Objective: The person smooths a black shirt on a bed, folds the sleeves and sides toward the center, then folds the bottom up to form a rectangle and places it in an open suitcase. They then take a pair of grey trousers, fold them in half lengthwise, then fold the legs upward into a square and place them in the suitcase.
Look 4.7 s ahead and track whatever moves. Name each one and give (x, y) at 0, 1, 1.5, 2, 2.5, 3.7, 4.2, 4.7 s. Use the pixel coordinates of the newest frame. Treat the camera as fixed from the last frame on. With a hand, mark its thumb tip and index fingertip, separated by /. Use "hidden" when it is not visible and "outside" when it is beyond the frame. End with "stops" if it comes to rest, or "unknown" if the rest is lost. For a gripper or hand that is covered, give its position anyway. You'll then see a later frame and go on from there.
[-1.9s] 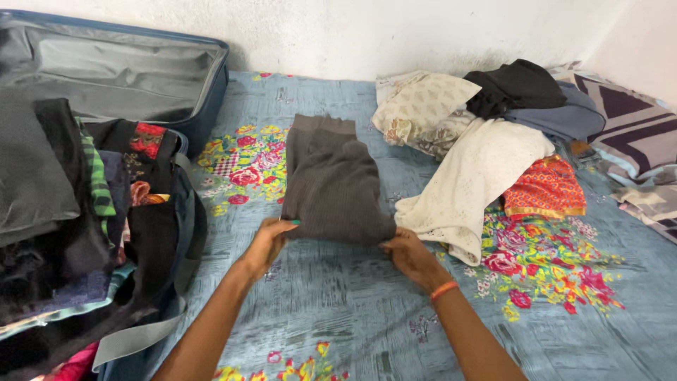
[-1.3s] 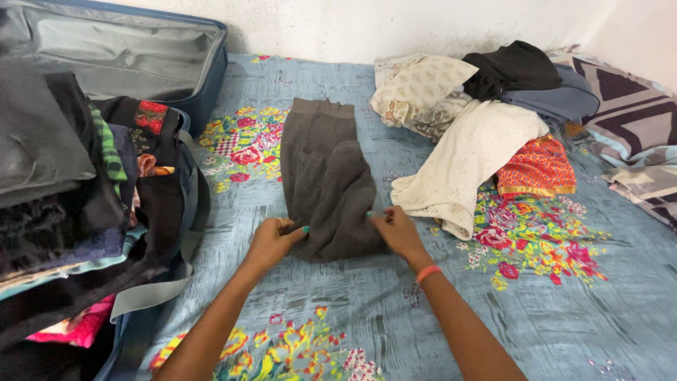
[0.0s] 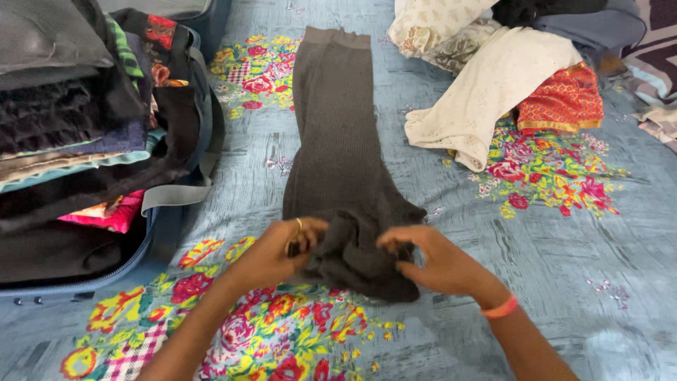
dark grey ribbed trousers: (341, 175) (353, 197) (351, 177) (348, 168) (347, 162) (329, 160) stops
left hand: (311, 261)/(322, 232) (296, 143)/(283, 135) (292, 131)/(292, 124) (323, 83)/(309, 75) (340, 51)/(342, 43) (328, 31)/(306, 32) (309, 37)/(307, 31) (307, 36)/(301, 34)
right hand: (400, 271)/(384, 250) (439, 209)/(443, 210) (438, 210)/(440, 210) (412, 147)/(418, 152) (396, 111)/(400, 114) stops

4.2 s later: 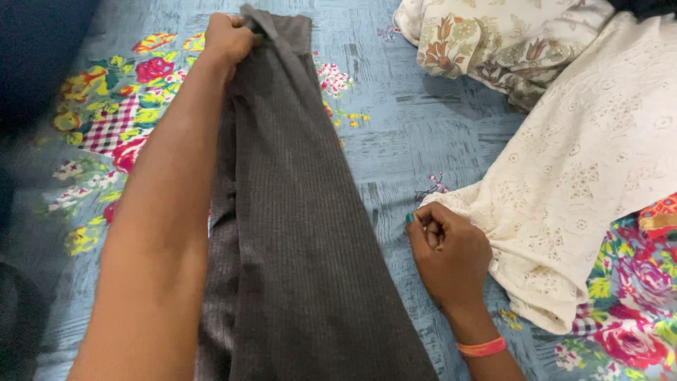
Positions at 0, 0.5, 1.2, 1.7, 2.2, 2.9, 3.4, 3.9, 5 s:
dark grey ribbed trousers: (301, 233) (293, 236) (304, 277) (294, 275) (300, 335) outside outside outside outside
left hand: (254, 35)/(251, 23) (247, 38)/(238, 33) (248, 208)/(234, 215) (215, 215)/(190, 195) (230, 325)/(196, 280) outside outside outside outside
right hand: (410, 220)/(416, 226) (407, 218)/(413, 224) (404, 221)/(411, 225) (403, 219)/(408, 226) (397, 281)/(392, 262) outside outside outside outside

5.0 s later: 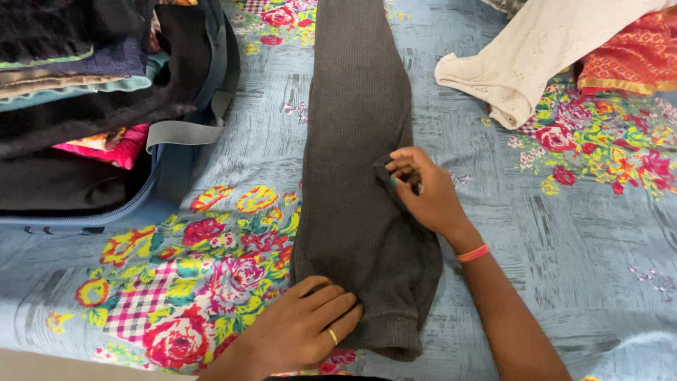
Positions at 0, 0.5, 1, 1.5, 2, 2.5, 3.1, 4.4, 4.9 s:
dark grey ribbed trousers: (354, 169) (355, 170) (350, 169) (365, 140) (359, 100) (357, 97) (354, 101) (355, 94) (364, 109)
left hand: (338, 340)/(358, 308) (339, 346)/(357, 314) (348, 335)/(363, 308) (356, 140)/(360, 125) (353, 48)/(347, 37) (312, 95)/(293, 74) (333, 115)/(330, 85) (324, 118)/(337, 88) (332, 112)/(332, 111)
right hand: (398, 180)/(400, 154) (397, 169)/(401, 158) (409, 174)/(394, 166) (429, 176)/(415, 158) (407, 168)/(413, 144) (413, 165)/(421, 143) (389, 106)/(393, 105) (397, 134)/(390, 114) (419, 135)/(412, 117)

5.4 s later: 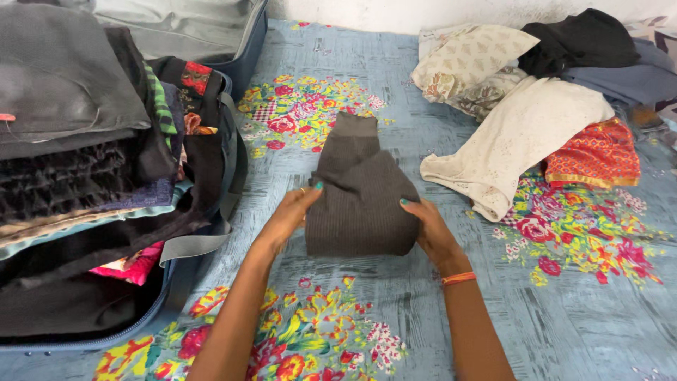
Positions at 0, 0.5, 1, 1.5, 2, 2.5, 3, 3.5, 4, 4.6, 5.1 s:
dark grey ribbed trousers: (360, 201) (360, 198) (357, 195) (358, 199) (359, 201) (368, 210) (373, 206) (361, 212) (359, 219) (361, 218) (356, 220)
left hand: (322, 192)/(327, 200) (340, 218)/(327, 173) (330, 211)/(325, 195) (331, 223)/(314, 205) (301, 221)/(328, 180) (314, 223)/(333, 207) (337, 189)/(323, 212) (337, 214)/(317, 190) (329, 239)/(309, 218) (370, 236)/(366, 193) (370, 244)/(366, 200)
right hand: (406, 204)/(395, 200) (399, 202)/(394, 188) (398, 213)/(389, 212) (392, 217)/(403, 200) (419, 220)/(400, 181) (402, 236)/(397, 217) (418, 200)/(409, 193) (395, 214)/(391, 197) (391, 232)/(397, 209) (359, 216)/(364, 183) (351, 220)/(360, 189)

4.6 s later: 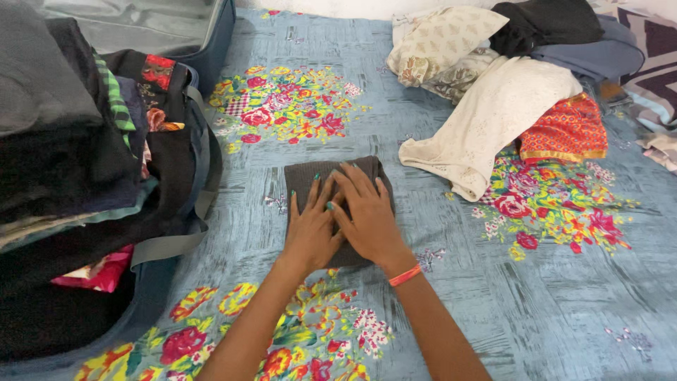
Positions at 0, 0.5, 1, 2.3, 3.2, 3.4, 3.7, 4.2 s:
dark grey ribbed trousers: (338, 210) (334, 212) (335, 214) (335, 217) (306, 185) (243, 91) outside outside
left hand: (349, 227)/(343, 184) (349, 235)/(343, 190) (354, 237)/(337, 194) (317, 215)/(277, 202) (277, 193)/(267, 166) (193, 110)/(200, 76) outside outside
right hand: (336, 207)/(339, 173) (329, 213)/(336, 180) (299, 199)/(296, 167) (370, 212)/(399, 195) (359, 172)/(340, 168) (320, 81)/(299, 73) outside outside

